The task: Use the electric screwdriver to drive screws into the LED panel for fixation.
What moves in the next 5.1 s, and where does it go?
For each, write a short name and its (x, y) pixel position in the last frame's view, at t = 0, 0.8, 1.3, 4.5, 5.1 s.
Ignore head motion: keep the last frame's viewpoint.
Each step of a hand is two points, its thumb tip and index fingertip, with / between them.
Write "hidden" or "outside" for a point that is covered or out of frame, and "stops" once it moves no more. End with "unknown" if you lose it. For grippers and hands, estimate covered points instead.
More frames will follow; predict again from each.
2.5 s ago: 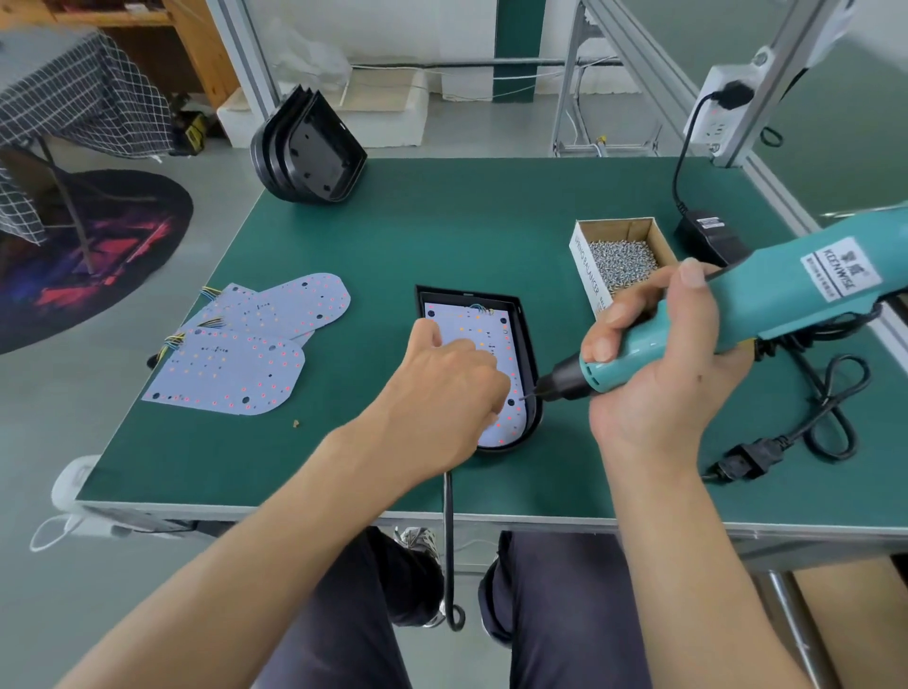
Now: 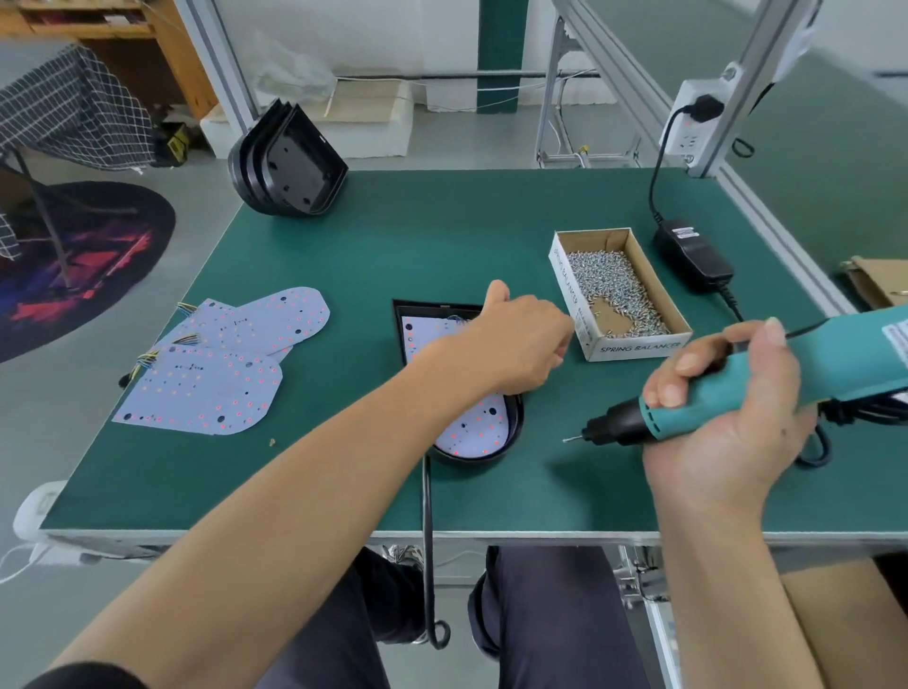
teal electric screwdriver: (766, 378) (801, 378) (797, 375) (690, 300) (615, 309)
small silver screw: hidden hidden hidden (479, 398) (458, 424)
left hand: (553, 344)/(552, 352) (618, 308)/(609, 314) (606, 310)/(608, 322) (389, 341)/(379, 359) (442, 398)/(410, 402)
right hand: (759, 331)/(735, 350) (748, 338)/(724, 363) (747, 333)/(722, 355) (661, 265)/(628, 279) (562, 285)/(546, 302)

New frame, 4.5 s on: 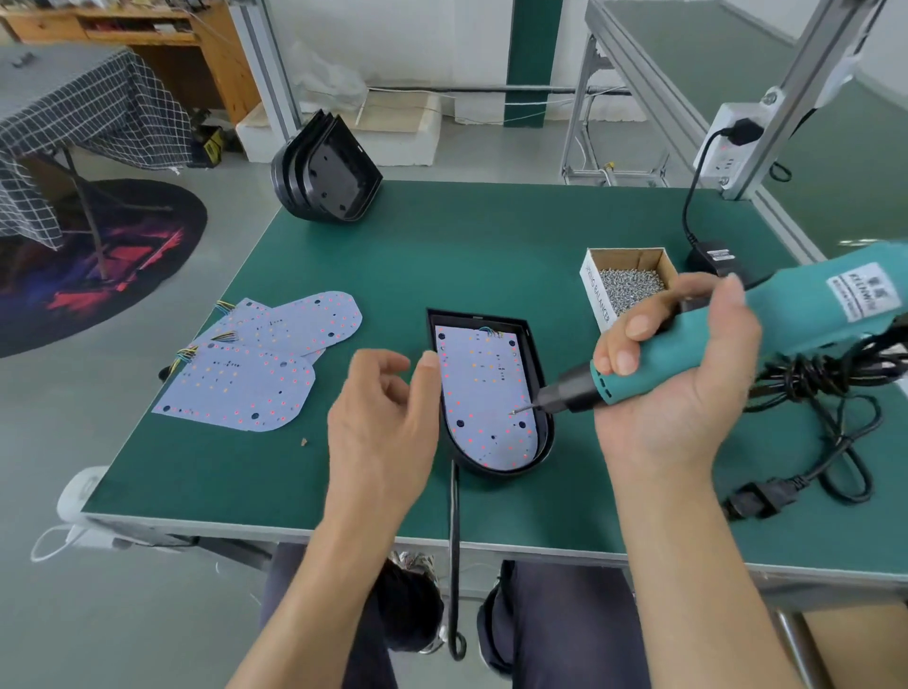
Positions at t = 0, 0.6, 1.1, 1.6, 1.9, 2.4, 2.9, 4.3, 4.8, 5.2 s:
teal electric screwdriver: (738, 327) (657, 332) (649, 331) (644, 331) (639, 327) (641, 328) (638, 332) (640, 333) (650, 345) (748, 301)
small silver screw: (515, 412) (493, 437) (491, 439) (490, 439) (491, 438) (491, 438) (490, 439) (489, 439) hidden hidden
left hand: (426, 350)/(414, 367) (471, 409)/(438, 411) (470, 408)/(438, 410) (472, 408)/(441, 413) (472, 409)/(443, 410) (470, 408)/(443, 408) (472, 408)/(445, 408) (471, 409)/(442, 411) (471, 409)/(444, 411) (459, 401)/(441, 410)
right hand: (709, 290)/(674, 302) (605, 305)/(587, 320) (595, 305)/(577, 323) (580, 308)/(576, 328) (571, 303)/(571, 325) (573, 307)/(572, 331) (572, 311)/(568, 338) (577, 310)/(572, 337) (595, 313)/(579, 320) (717, 266)/(679, 286)

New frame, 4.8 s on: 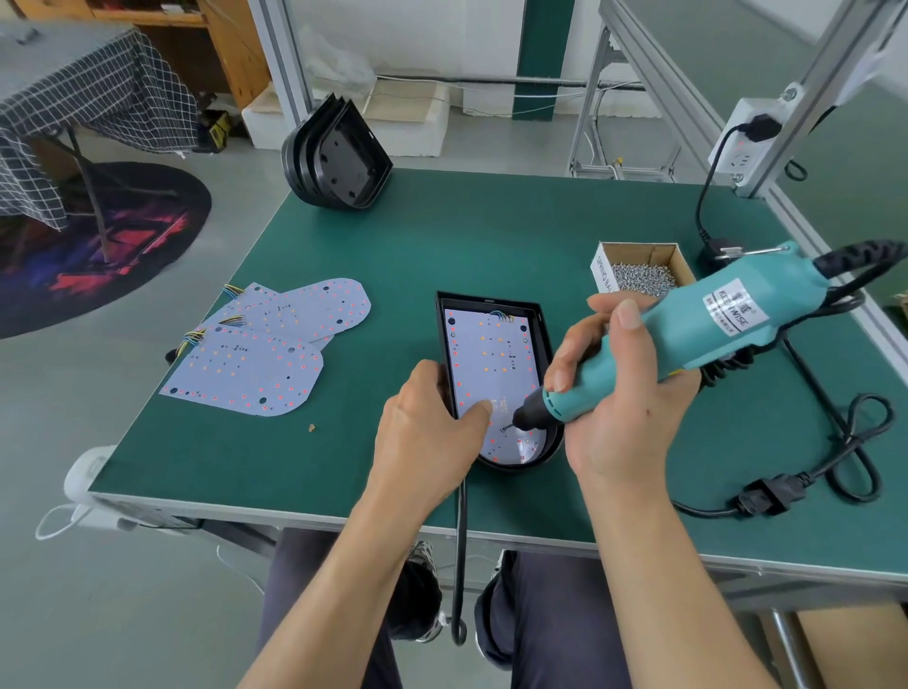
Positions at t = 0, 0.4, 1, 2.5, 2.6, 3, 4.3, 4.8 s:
teal electric screwdriver: (674, 335) (775, 293) (601, 408) (609, 427) stops
LED panel in black housing: (498, 379) (492, 382) (428, 332) (437, 283) (450, 286) (591, 403) hidden hidden
left hand: (480, 398)/(454, 399) (470, 390)/(451, 399) (403, 364)/(393, 334) (414, 325)/(398, 315) (423, 330)/(406, 319) (451, 406)/(483, 383) unknown
right hand: (616, 303)/(598, 309) (743, 257)/(700, 278) (566, 409)/(599, 405) (468, 446)/(457, 422) (492, 439)/(484, 413) (583, 333)/(563, 321) unknown

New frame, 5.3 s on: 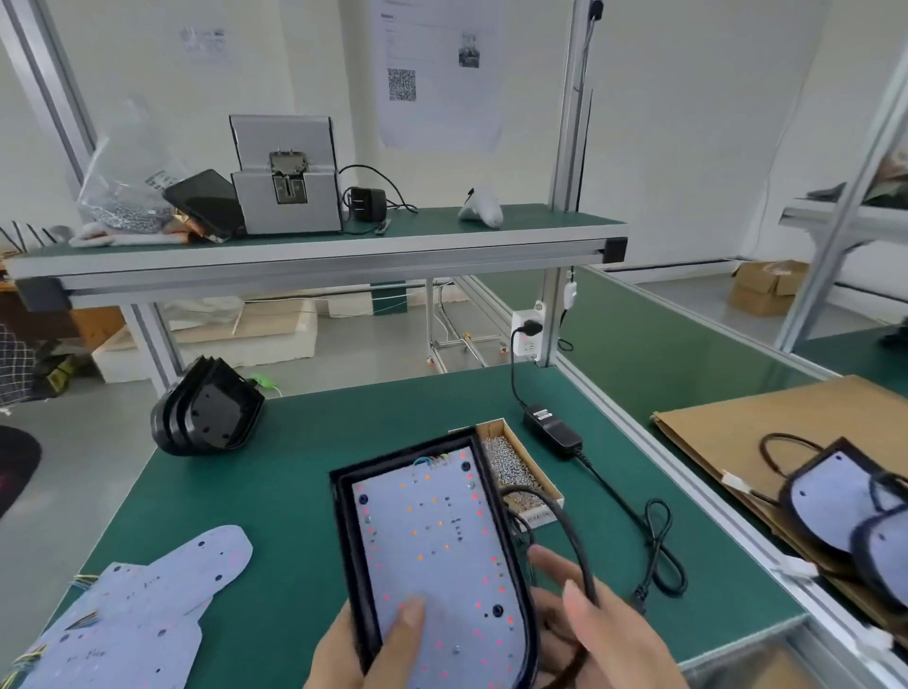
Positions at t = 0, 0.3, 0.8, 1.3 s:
LED panel in black housing: hidden (741, 594) outside outside

